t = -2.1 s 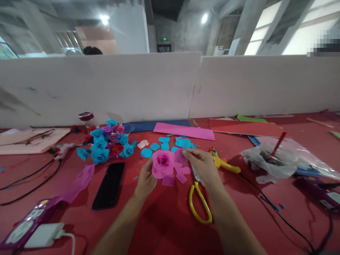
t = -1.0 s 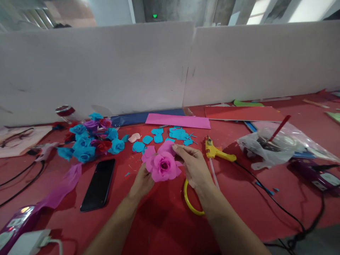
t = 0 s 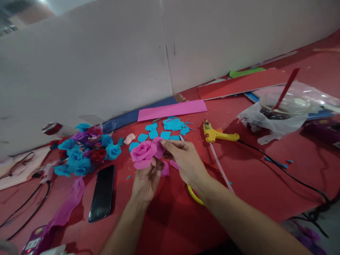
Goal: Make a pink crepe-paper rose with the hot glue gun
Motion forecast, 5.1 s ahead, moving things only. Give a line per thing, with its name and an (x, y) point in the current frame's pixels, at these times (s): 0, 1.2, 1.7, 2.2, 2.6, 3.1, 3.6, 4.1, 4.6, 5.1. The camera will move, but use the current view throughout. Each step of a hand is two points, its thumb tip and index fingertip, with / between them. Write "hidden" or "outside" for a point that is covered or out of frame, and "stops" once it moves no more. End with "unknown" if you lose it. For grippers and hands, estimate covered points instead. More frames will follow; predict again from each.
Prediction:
pink crepe-paper rose: (143, 154) (148, 160) (149, 160) (149, 157) (147, 155) (143, 150) (146, 153) (144, 156) (136, 160) (136, 160)
right hand: (162, 140)/(158, 145) (159, 143)/(155, 150) (161, 143)/(153, 151) (168, 140)/(157, 137) (167, 140)/(158, 136) (162, 145)/(159, 139) (150, 158)/(152, 158) (148, 162)/(147, 159) (151, 160)/(150, 159) (147, 163)/(143, 156)

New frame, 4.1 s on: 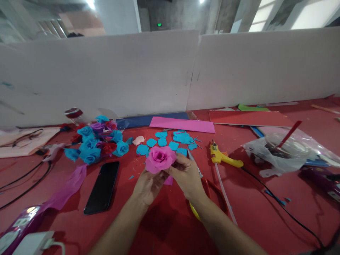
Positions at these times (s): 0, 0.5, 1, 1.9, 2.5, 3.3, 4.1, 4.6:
pink crepe-paper rose: (160, 159) (154, 160) (154, 161) (155, 157) (155, 151) (160, 154) (167, 153) (169, 154)
left hand: (165, 168)/(160, 161) (163, 164)/(161, 163) (163, 164)/(159, 164) (163, 164)/(159, 163) (160, 161)/(160, 161) (160, 163)/(159, 165) (167, 163)/(165, 164) (168, 164)/(165, 165)
right hand: (165, 165)/(163, 163) (170, 164)/(170, 163) (168, 165)/(165, 159) (169, 162)/(169, 164) (169, 163)/(175, 152) (167, 161)/(173, 155) stops

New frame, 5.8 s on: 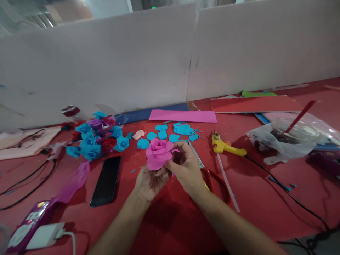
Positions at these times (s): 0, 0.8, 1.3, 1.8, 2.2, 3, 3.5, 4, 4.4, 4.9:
pink crepe-paper rose: (159, 152) (161, 150) (156, 146) (153, 142) (153, 143) (161, 156) (165, 157) (166, 158) (170, 152) (167, 143)
left hand: (161, 159)/(160, 160) (163, 160)/(159, 162) (157, 153)/(154, 150) (157, 151)/(156, 157) (158, 155)/(157, 156) (161, 162)/(153, 153) (162, 171)/(156, 164) (167, 171)/(159, 152) (162, 168)/(150, 145) (166, 159)/(167, 151)
right hand: (165, 161)/(172, 151) (172, 156)/(179, 140) (172, 149)/(168, 152) (173, 150)/(170, 157) (172, 150)/(170, 154) (161, 164)/(160, 153) (165, 164)/(165, 155) (166, 164)/(165, 157) (164, 159)/(166, 150) (167, 152)/(171, 151)

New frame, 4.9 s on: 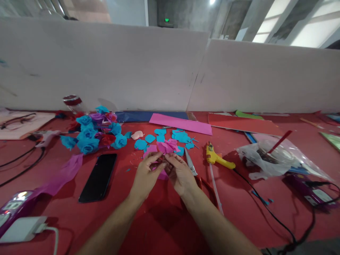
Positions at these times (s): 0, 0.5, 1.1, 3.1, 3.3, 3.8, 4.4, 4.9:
pink crepe-paper rose: (168, 147) (158, 143) (157, 143) (163, 146) stops
yellow hot glue gun: (214, 157) (214, 157) (213, 157) (187, 167) (187, 167) (187, 167) stops
left hand: (165, 163)/(166, 154) (161, 158)/(160, 150) (157, 155)/(158, 151) (161, 158)/(162, 156) (161, 158)/(162, 157) (159, 159)/(159, 155) (161, 159)/(158, 157) (160, 159)/(158, 158)
right hand: (167, 156)/(171, 155) (198, 153)/(193, 148) (222, 164)/(218, 154) (183, 171)/(183, 171) (183, 172)/(183, 170) (183, 172)/(182, 170) (184, 172)/(185, 173) (184, 171)/(186, 173)

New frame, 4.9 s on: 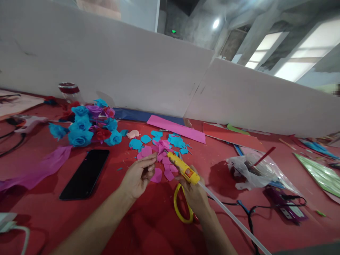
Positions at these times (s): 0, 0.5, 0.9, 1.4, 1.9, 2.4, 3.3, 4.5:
pink crepe-paper rose: (163, 147) (158, 143) (157, 142) (160, 145) (168, 147) (161, 151) (158, 152) (158, 155)
yellow hot glue gun: (185, 170) (202, 161) (205, 165) stops
left hand: (156, 160)/(155, 159) (153, 158)/(153, 154) (154, 157)/(153, 153) (159, 159)/(158, 152) (162, 162)/(163, 155) (158, 158)/(156, 158) (153, 157)/(150, 155) (151, 159)/(157, 157)
right hand: (179, 174)/(180, 177) (200, 167)/(201, 168) (207, 171)/(201, 157) (161, 155)/(159, 155) (167, 157)/(167, 157) (160, 162)/(163, 165) (160, 162)/(162, 165) (156, 166)/(159, 168)

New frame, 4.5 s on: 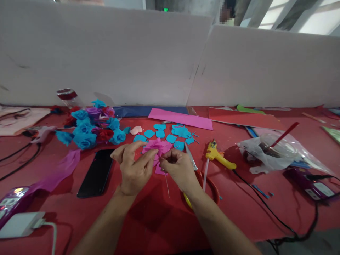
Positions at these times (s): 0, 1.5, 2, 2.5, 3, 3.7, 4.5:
pink crepe-paper rose: (160, 148) (159, 146) (157, 145) (167, 148) (169, 153) (168, 154) (160, 143)
left hand: (153, 153)/(158, 151) (160, 151)/(160, 154) (160, 152)/(158, 148) (148, 153)/(149, 144) (142, 151)/(146, 145) (140, 148)/(144, 157) (156, 150)/(158, 151)
right hand: (159, 160)/(163, 161) (162, 159)/(164, 161) (161, 158)/(161, 161) (165, 157)/(164, 148) (164, 159)/(165, 157) stops

